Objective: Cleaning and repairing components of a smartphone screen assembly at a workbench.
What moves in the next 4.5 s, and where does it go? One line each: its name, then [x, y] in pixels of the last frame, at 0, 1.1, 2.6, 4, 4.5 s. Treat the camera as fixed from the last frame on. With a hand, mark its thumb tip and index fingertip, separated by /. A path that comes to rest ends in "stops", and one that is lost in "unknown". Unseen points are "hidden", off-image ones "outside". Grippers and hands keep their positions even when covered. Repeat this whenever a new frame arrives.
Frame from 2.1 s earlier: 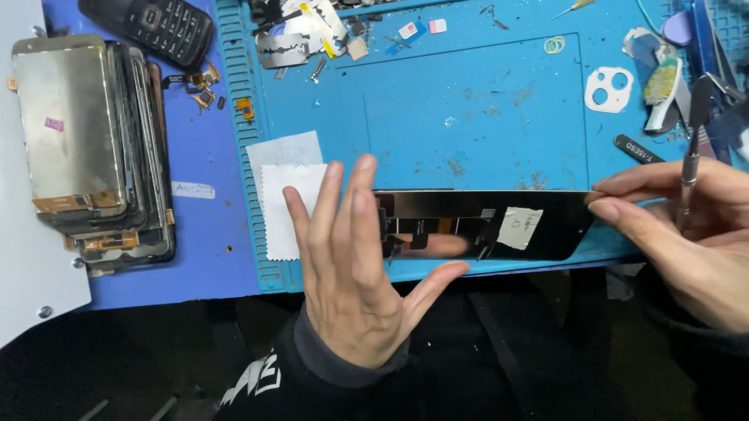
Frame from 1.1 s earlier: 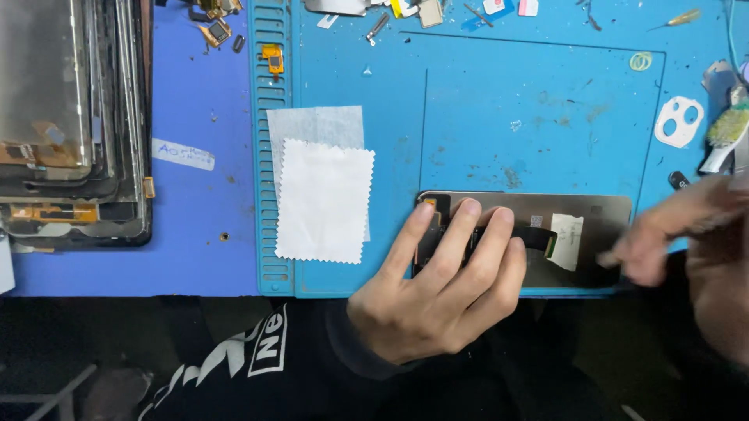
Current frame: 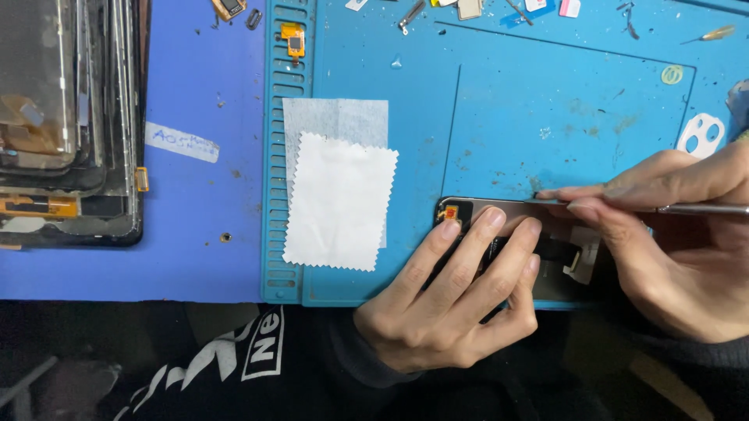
phone screen assembly with masking tape label: [536, 250] [537, 250] [551, 248] [565, 257] [566, 254]
metal-handled scraper knife: [691, 209] [691, 193] outside outside outside
left hand: [519, 271]/[504, 269] [516, 270]/[501, 268] [539, 267]/[546, 265] [545, 281]/[561, 257] [544, 276]/[557, 257]
right hand: [597, 197]/[589, 201] [585, 188]/[619, 186] [597, 175]/[614, 166] [626, 180]/[641, 172] [614, 175]/[624, 162]

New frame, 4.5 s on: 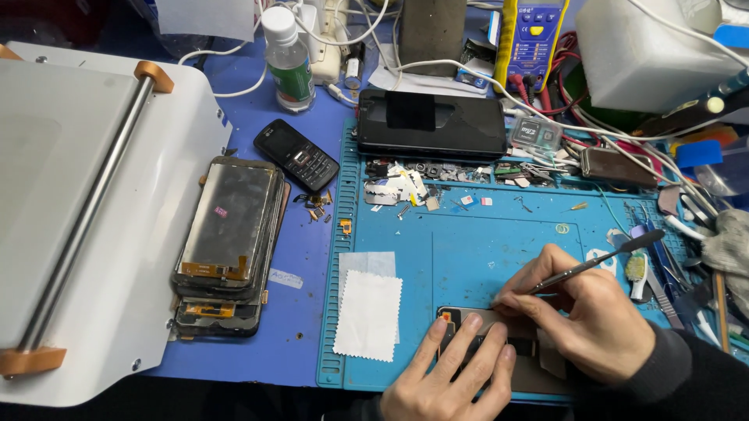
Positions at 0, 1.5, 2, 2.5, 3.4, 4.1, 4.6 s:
phone screen assembly with masking tape label: [503, 350] [503, 353] [505, 352] [505, 355] [506, 360] [508, 364] [501, 356]
metal-handled scraper knife: [577, 270] [583, 274] [570, 271] [565, 271] [564, 270] [568, 288] [546, 293]
left hand: [497, 368]/[499, 353] [496, 374]/[498, 356] [497, 374]/[499, 355] [497, 378]/[499, 358] [499, 384]/[501, 363] [497, 392]/[500, 368] [495, 378]/[488, 363]
right hand: [516, 302]/[519, 295] [515, 306]/[521, 301] [509, 306]/[519, 300] [504, 309]/[514, 303] [503, 312]/[510, 305] [509, 322]/[519, 314] [500, 312]/[515, 304]

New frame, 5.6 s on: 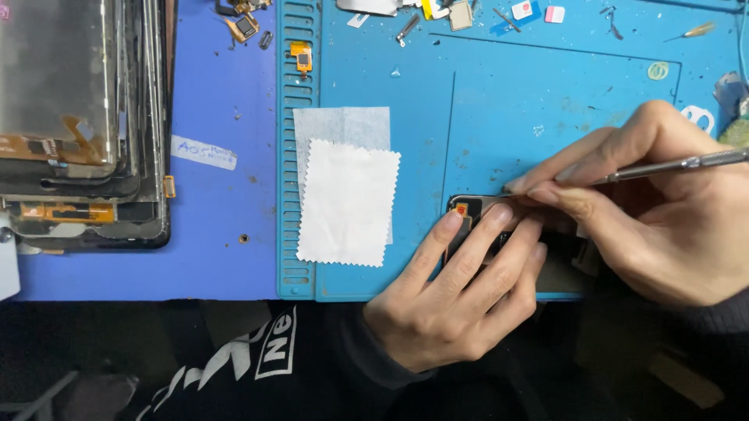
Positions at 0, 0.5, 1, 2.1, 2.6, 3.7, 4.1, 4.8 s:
metal-handled scraper knife: [667, 166] [696, 179] [676, 174] [680, 173] [661, 165] [665, 159] [683, 170] [687, 167]
right hand: [565, 176]/[597, 170] [610, 180]/[635, 164] [581, 184]/[605, 173] [571, 181]/[603, 182] [558, 181]/[589, 181] [560, 172]/[593, 183] [581, 179]/[611, 177] [573, 176]/[607, 183]

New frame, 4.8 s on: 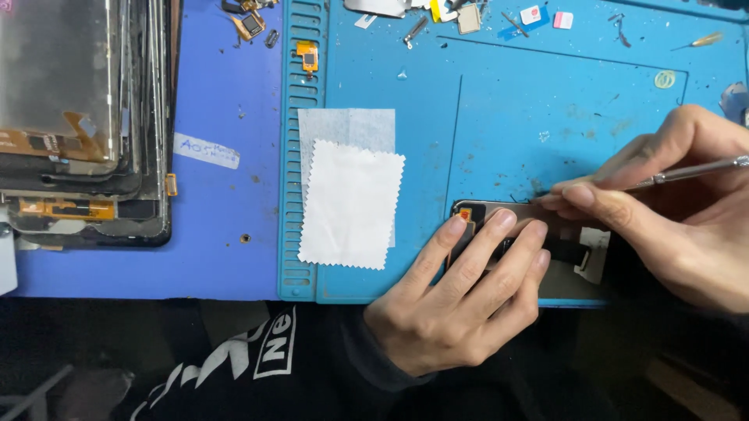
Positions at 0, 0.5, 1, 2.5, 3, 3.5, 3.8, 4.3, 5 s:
metal-handled scraper knife: [693, 171] [711, 181] [697, 177] stops
right hand: [576, 177]/[611, 185] [594, 184]/[630, 187] [578, 182]/[612, 188] [587, 186]/[625, 186] [592, 179]/[614, 189] [591, 178]/[627, 170] [585, 180]/[626, 179] stops

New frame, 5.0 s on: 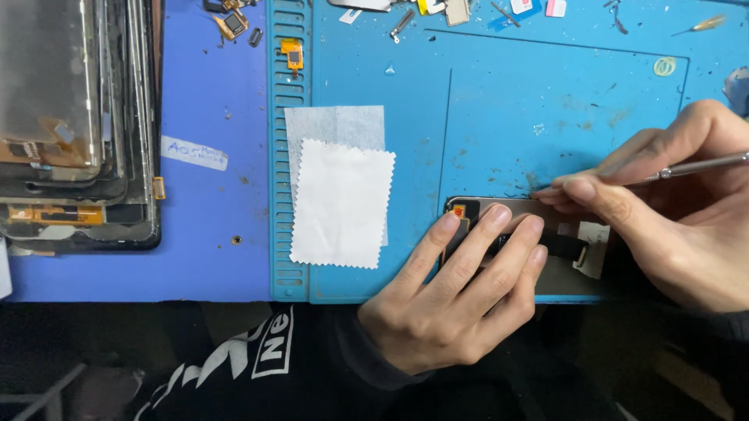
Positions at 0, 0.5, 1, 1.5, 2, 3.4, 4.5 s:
metal-handled scraper knife: [698, 166] [715, 167] [702, 176] [701, 177] [662, 170] [691, 156] [624, 156]
right hand: [588, 174]/[630, 169] [592, 170]/[635, 167] [591, 177]/[634, 170] [583, 183]/[599, 188] [549, 177]/[588, 178] [558, 164]/[577, 178] [511, 172]/[551, 176]

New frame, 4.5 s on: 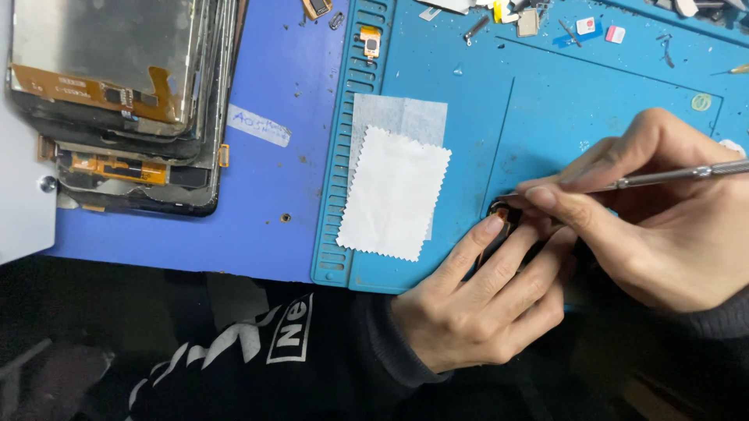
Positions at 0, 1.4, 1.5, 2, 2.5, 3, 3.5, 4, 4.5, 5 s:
phone screen assembly with masking tape label: [571, 255] [570, 255] [569, 256] [568, 257] [569, 258] [570, 259] [568, 261] [568, 261] [562, 262] [581, 269]
metal-handled scraper knife: [669, 175] [668, 171] [675, 173] [664, 170] [660, 168] [665, 166] [662, 156] [642, 149] [637, 140] [742, 197]
left hand: [545, 292]/[539, 263] [544, 293]/[540, 263] [546, 292]/[542, 261] [545, 295]/[535, 266] [543, 299]/[534, 270] [542, 303]/[542, 269] [542, 299]/[535, 269] [539, 301]/[534, 271] [541, 299]/[536, 269] [549, 305]/[555, 276]
right hand: [553, 182]/[594, 189] [550, 178]/[593, 188] [555, 178]/[596, 188] [549, 176]/[587, 185] [543, 179]/[584, 186] [546, 178]/[585, 183] [545, 176]/[581, 175] [533, 179]/[565, 177] [536, 179]/[568, 167] [718, 184]/[690, 189]

